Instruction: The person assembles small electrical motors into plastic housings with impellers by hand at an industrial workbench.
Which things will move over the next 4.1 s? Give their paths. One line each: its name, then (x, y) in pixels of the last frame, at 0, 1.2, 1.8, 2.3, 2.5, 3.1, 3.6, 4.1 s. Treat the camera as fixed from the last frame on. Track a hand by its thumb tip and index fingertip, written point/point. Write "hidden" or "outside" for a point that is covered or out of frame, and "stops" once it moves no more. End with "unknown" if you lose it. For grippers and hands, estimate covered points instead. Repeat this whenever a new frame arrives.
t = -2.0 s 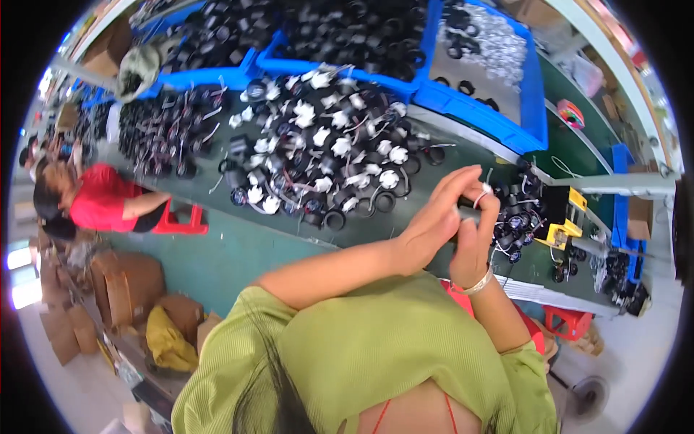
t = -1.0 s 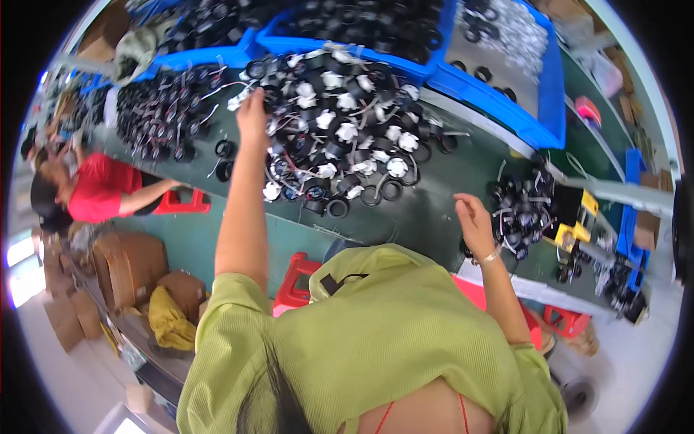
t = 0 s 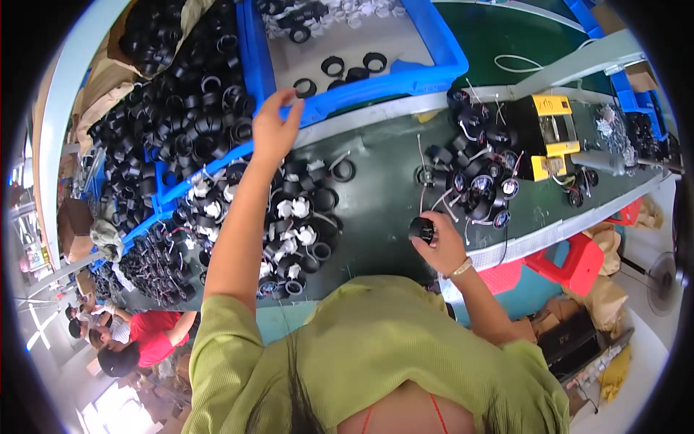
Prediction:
black motor housing with wire: (422, 229) (400, 189) (295, 342) (307, 377) (313, 270) (203, 197) hidden hidden
white plastic impeller: hidden (298, 155) (283, 327) hidden hidden hidden hidden hidden
left hand: (300, 104)/(290, 92) (278, 131)/(311, 139) (243, 302)/(277, 281) (266, 372)/(305, 300) (290, 249)/(319, 239) (215, 190)/(198, 188) (349, 46)/(344, 32) (329, 29)/(348, 36)
right hand: (417, 240)/(425, 217) (377, 220)/(387, 156) (298, 353)/(274, 323) (307, 383)/(288, 362) (309, 286)/(310, 252) (443, 198)/(436, 171) (457, 160)/(478, 124) (470, 154)/(465, 122)

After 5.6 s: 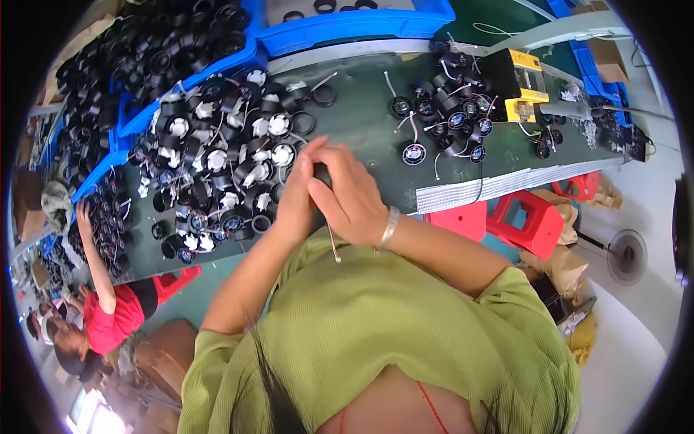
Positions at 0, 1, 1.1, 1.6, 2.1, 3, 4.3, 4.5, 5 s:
black motor housing with wire: (401, 107) (410, 92) (418, 99) (427, 83) (370, 91) (326, 137) (231, 86) hidden hidden
white plastic impeller: hidden hidden hidden outside (339, 111) (304, 143) hidden hidden hidden
black motor housing with wire: (413, 153) (413, 153) (413, 153) (413, 153) hidden hidden (409, 149) (401, 128) (411, 123)
left hand: (303, 160)/(325, 142) outside outside outside (325, 76)/(352, 79) (277, 122)/(304, 98) (248, 87)/(235, 72) (301, 6)/outside outside
right hand: (312, 191)/(315, 160) (402, 101)/(408, 83) (409, 107)/(414, 91) (458, 82)/(432, 73) (408, 64)/(379, 63) (328, 134)/(318, 103) (400, 163)/(404, 139) (392, 141)/(403, 122) (397, 136)/(411, 116)

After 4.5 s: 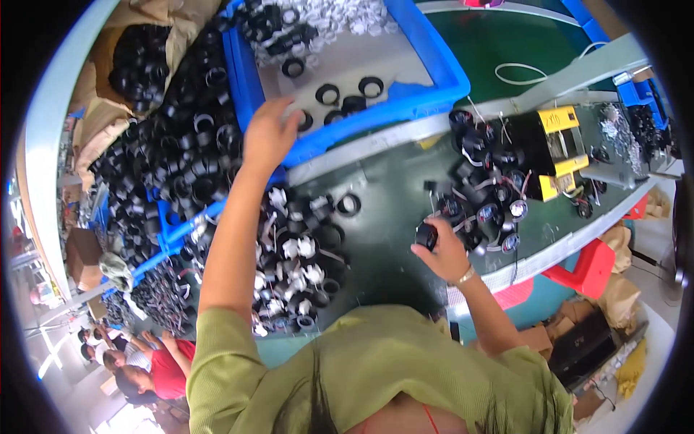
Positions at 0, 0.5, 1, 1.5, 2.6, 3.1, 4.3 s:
black motor housing with wire: (426, 235) (432, 234) (373, 299) (305, 390) (240, 219) hidden hidden
white plastic impeller: hidden hidden (286, 275) (283, 375) hidden hidden hidden
black motor housing with wire: hidden hidden hidden hidden (437, 193) (446, 185) (424, 288)
left hand: (297, 115)/(292, 103) (315, 74)/(313, 62) (291, 273)/(293, 252) (253, 364)/(280, 354) (252, 223)/(240, 211) (319, 70)/(310, 58) (299, 243)/(329, 252)
right hand: (417, 250)/(430, 223) (420, 249)/(436, 222) (383, 315)/(378, 250) (307, 391)/(290, 379) (430, 207)/(432, 187) (437, 190)/(446, 178) (472, 281)/(425, 254)

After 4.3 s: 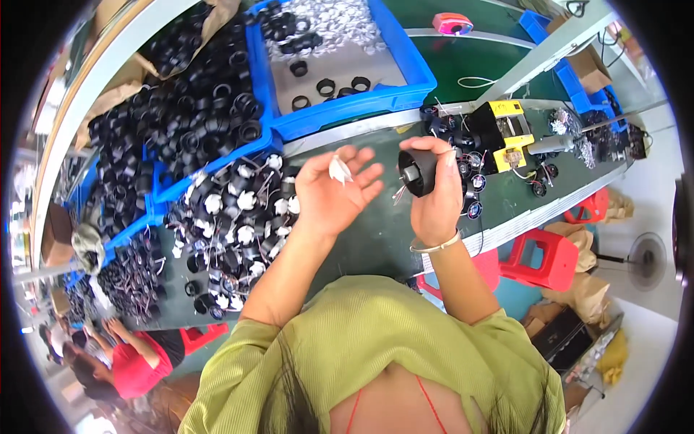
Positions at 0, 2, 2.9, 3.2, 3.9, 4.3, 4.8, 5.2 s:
black motor housing with wire: hidden (419, 176) (418, 167) (440, 156) (372, 257) (382, 238) (386, 230) (388, 242)
white plastic impeller: hidden hidden (322, 86) (362, 142) (355, 254) (368, 238) (366, 230) (373, 247)
left hand: (319, 152)/(345, 155) (275, 100)/(263, 90) (325, 88)/(327, 78) (342, 131)/(373, 129) (347, 271)/(361, 212) (353, 226)/(376, 203) (344, 216)/(372, 191) (368, 258)/(368, 203)
right hand: (450, 156)/(415, 147) (414, 194)/(411, 175) (411, 180)/(420, 153) (458, 156)/(447, 133) (371, 264)/(370, 232) (389, 233)/(381, 214) (384, 240)/(381, 209) (381, 256)/(376, 225)

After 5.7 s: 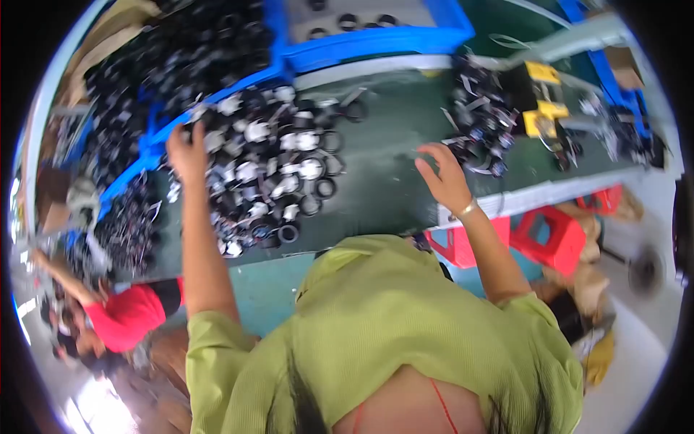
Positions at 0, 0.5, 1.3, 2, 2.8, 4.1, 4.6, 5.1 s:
black motor housing with wire: hidden (462, 148) (443, 188) (446, 115) (378, 231) hidden hidden hidden
white plastic impeller: hidden hidden hidden (364, 117) (355, 227) hidden hidden hidden
black motor housing with wire: hidden hidden hidden hidden hidden (461, 154) (462, 143) (439, 104)
white plastic impeller: hidden hidden hidden hidden hidden hidden (393, 10) (372, 98)
left hand: (199, 126)/(182, 125) (223, 66)/(202, 56) outside (350, 88)/(365, 91) (327, 237)/(365, 154) (386, 8)/(380, 2) (401, 14)/(391, 8) (354, 76)/(377, 70)
right hand: (417, 163)/(421, 151) (443, 160)/(461, 142) (432, 196)/(442, 176) (487, 108)/(441, 87) (373, 233)/(371, 195) (448, 158)/(460, 144) (481, 147)/(461, 131) (448, 94)/(427, 76)

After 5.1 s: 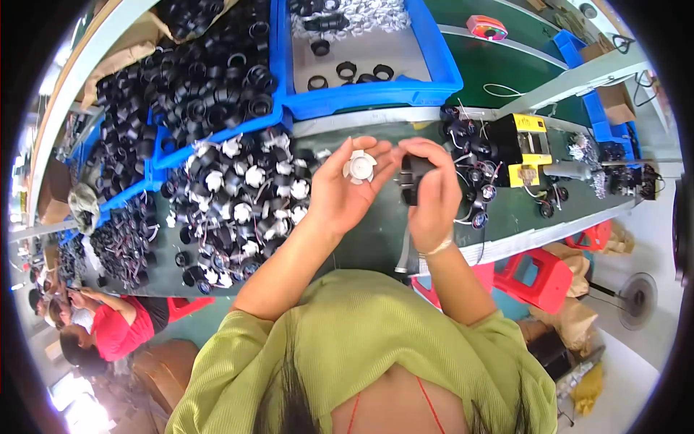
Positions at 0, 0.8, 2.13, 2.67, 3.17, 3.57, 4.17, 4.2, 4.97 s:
black motor housing with wire: (416, 180) (346, 268) hidden hidden hidden hidden hidden hidden hidden
white plastic impeller: (360, 167) (329, 257) hidden hidden hidden hidden hidden hidden hidden
black motor housing with wire: hidden hidden (406, 188) (427, 176) (443, 147) (377, 218) (309, 242) (306, 242) (285, 293)
white plastic impeller: hidden hidden hidden hidden (364, 103) (339, 199) (312, 243) (314, 244) (308, 262)
left hand: (346, 145)/(367, 140) (308, 254)/(346, 210) (318, 87)/(309, 68) (354, 40)/(346, 32) (374, 109)/(375, 93) (331, 197)/(339, 162) (295, 212)/(321, 203) (294, 212)/(322, 200) (286, 229)/(321, 206)
right hand: (425, 172)/(409, 152) (343, 278)/(345, 230) (400, 200)/(404, 182) (411, 194)/(414, 178) (448, 163)/(445, 138) (399, 199)/(383, 177) (319, 248)/(350, 216) (317, 250)/(348, 217) (311, 276)/(309, 240)

